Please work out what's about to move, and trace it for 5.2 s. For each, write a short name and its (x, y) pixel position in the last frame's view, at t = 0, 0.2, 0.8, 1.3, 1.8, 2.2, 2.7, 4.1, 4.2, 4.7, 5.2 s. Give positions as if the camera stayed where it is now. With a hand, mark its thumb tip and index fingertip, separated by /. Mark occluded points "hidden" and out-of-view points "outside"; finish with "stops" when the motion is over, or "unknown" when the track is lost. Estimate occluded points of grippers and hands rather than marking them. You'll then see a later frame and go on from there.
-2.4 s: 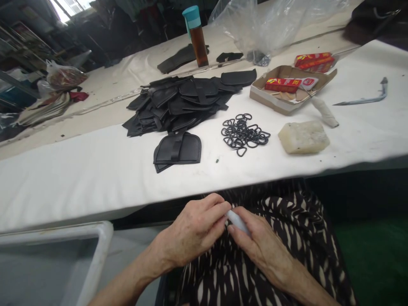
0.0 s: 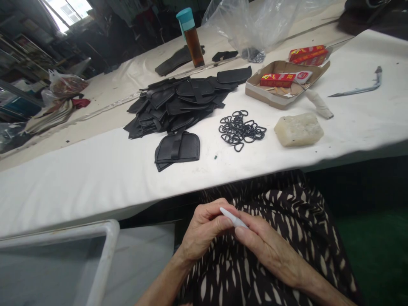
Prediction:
small white glue bottle: (237, 222) (239, 223) (237, 220) (238, 224) (237, 219) (237, 222) (237, 224) (238, 221) (239, 219) (242, 206) (238, 209)
left hand: (234, 217)/(238, 221) (237, 219)/(243, 221) (234, 213)/(238, 216) (234, 213)/(237, 218) (233, 209)/(236, 214) (232, 208)/(236, 213) (232, 205)/(234, 212) (233, 208)/(237, 214) (231, 205)/(236, 213) (235, 205)/(240, 198) (237, 207)/(243, 212)
right hand: (236, 228)/(221, 211) (237, 227)/(221, 215) (234, 227)/(225, 232) (238, 224)/(240, 249) (233, 222)/(236, 241) (237, 219)/(239, 247) (239, 214)/(236, 246) (236, 224)/(238, 250) (235, 222)/(237, 245) (238, 208)/(229, 196) (245, 208)/(245, 196)

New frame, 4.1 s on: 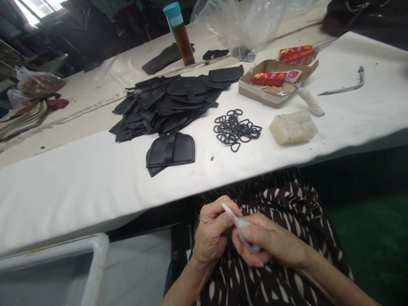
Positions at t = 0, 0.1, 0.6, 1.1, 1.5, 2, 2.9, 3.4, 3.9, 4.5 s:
small white glue bottle: (242, 226) (242, 224) (244, 209) (239, 212) (241, 213) (242, 214) (245, 215) (248, 221) (246, 217) (248, 217)
left hand: (235, 212)/(240, 218) (233, 210)/(238, 218) (236, 208)/(240, 200) (238, 211)/(245, 215) (245, 216)/(246, 211) (248, 218)/(250, 213) (251, 218)/(253, 217) (250, 219)/(255, 222) stops
right hand: (240, 229)/(243, 257) (238, 228)/(241, 252) (239, 212)/(229, 199) (247, 211)/(245, 198) (251, 208)/(250, 206) (251, 208)/(250, 208) (256, 206)/(255, 209) (259, 209)/(257, 212) (259, 204)/(256, 205) (263, 206)/(261, 208)

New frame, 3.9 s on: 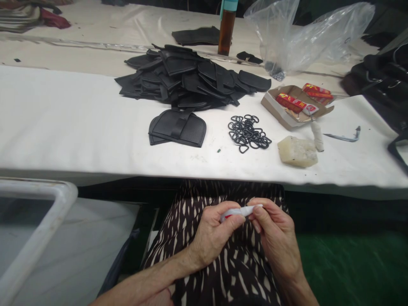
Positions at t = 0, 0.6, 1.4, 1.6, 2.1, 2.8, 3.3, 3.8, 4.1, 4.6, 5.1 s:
small white glue bottle: (237, 212) (239, 213) (238, 214) (237, 213) (235, 214) (235, 219) (237, 221) (237, 223) (242, 225) (247, 229) (247, 231)
left hand: (242, 216)/(243, 218) (245, 215)/(246, 219) (242, 217)/(244, 219) (242, 218)/(243, 220) (243, 222)/(246, 217) (241, 223)/(243, 219) (240, 224)/(244, 223) (243, 227)/(247, 229) (240, 229)/(245, 229) (242, 233)/(248, 231) (244, 235)/(251, 235)
right hand: (254, 205)/(249, 205) (256, 207)/(252, 209) (256, 205)/(252, 208) (256, 203)/(251, 205) (255, 210)/(252, 212) (242, 219)/(246, 230) (251, 224)/(253, 233) (259, 226)/(260, 239) (249, 226)/(260, 239) (251, 229)/(258, 242) (253, 233)/(268, 249)

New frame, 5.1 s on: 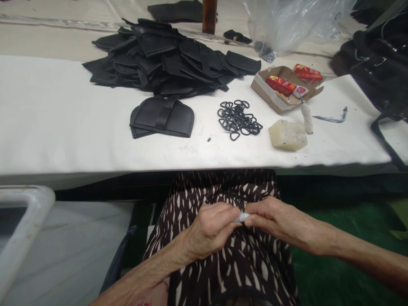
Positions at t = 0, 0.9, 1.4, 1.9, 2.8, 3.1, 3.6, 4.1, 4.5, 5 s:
small white glue bottle: (240, 218) (233, 205) (232, 206) (233, 205) (235, 206) (217, 202) (203, 210) (201, 214) (202, 213) (196, 214)
left hand: (237, 222)/(244, 221) (234, 208)/(241, 206) (234, 209)/(238, 208) (234, 209)/(239, 210) (231, 211)/(239, 211) (224, 202)/(230, 204) (207, 197)/(210, 208) (205, 201)/(209, 208) (207, 208)/(213, 210) (198, 204)/(205, 207)
right hand: (246, 219)/(260, 232) (243, 202)/(236, 199) (245, 204)/(234, 197) (243, 204)/(235, 202) (242, 209)/(236, 200) (230, 201)/(224, 193) (221, 198)/(212, 184) (214, 202)/(208, 188) (226, 189)/(217, 180) (210, 196)/(209, 189)

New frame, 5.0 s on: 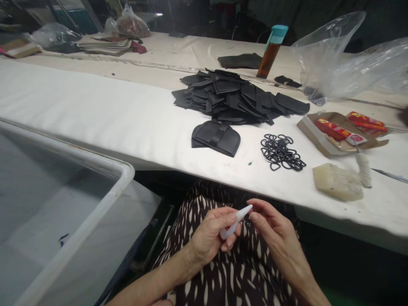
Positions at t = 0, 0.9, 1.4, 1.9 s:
left hand: (238, 214)/(241, 219) (243, 214)/(246, 220) (245, 216)/(248, 221) (244, 217)/(247, 226)

